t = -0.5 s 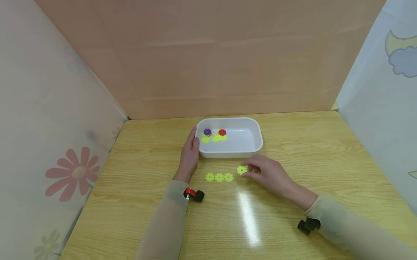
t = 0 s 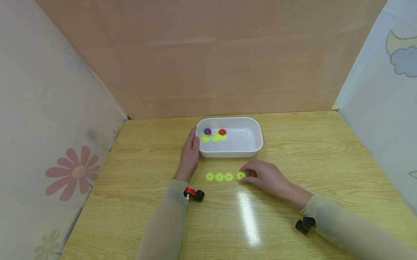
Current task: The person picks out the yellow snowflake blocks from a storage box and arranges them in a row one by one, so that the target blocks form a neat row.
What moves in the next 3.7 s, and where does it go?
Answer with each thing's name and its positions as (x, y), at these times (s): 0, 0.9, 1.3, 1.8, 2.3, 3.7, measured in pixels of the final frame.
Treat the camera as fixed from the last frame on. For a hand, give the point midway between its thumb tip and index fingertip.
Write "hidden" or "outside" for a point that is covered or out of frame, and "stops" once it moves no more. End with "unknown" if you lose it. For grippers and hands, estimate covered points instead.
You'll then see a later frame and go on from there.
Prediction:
right hand: (244, 178) (241, 180) (241, 179) (240, 173) (233, 143) (230, 134)

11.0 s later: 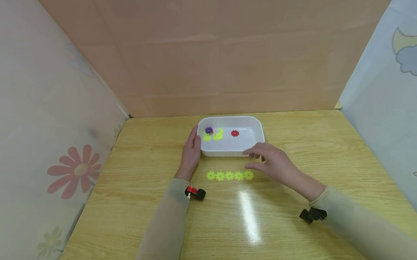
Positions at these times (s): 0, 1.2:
right hand: (249, 162) (225, 131)

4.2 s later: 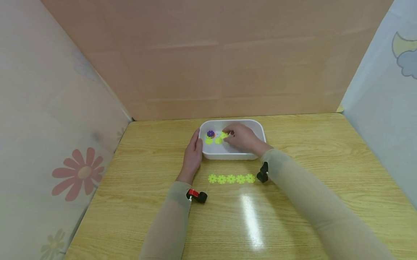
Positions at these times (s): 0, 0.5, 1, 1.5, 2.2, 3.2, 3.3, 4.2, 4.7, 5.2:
yellow snowflake block: (224, 135) (227, 134) (234, 139) (249, 149) (262, 165) (262, 175) stops
right hand: (227, 137) (230, 136) (237, 142) (253, 153) (267, 170) (265, 179) (264, 179) (263, 180) (261, 166) (249, 146)

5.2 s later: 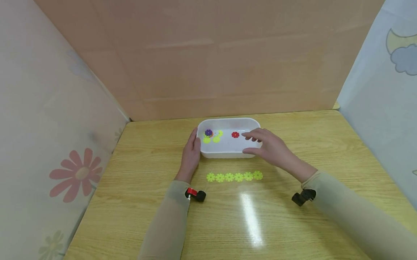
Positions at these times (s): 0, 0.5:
right hand: (247, 145) (231, 133)

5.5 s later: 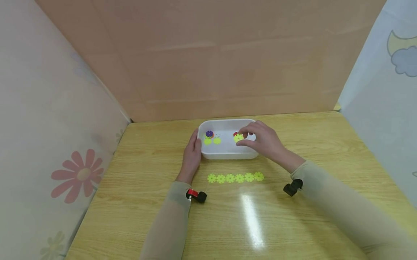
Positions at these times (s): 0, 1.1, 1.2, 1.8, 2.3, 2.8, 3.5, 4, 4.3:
yellow snowflake block: (238, 138) (267, 164) (267, 166) (270, 173) (269, 174) (269, 175) (269, 175) (269, 175) hidden
right hand: (242, 141) (271, 167) (272, 169) (273, 176) (272, 178) (272, 173) (250, 149) (231, 137) (225, 136)

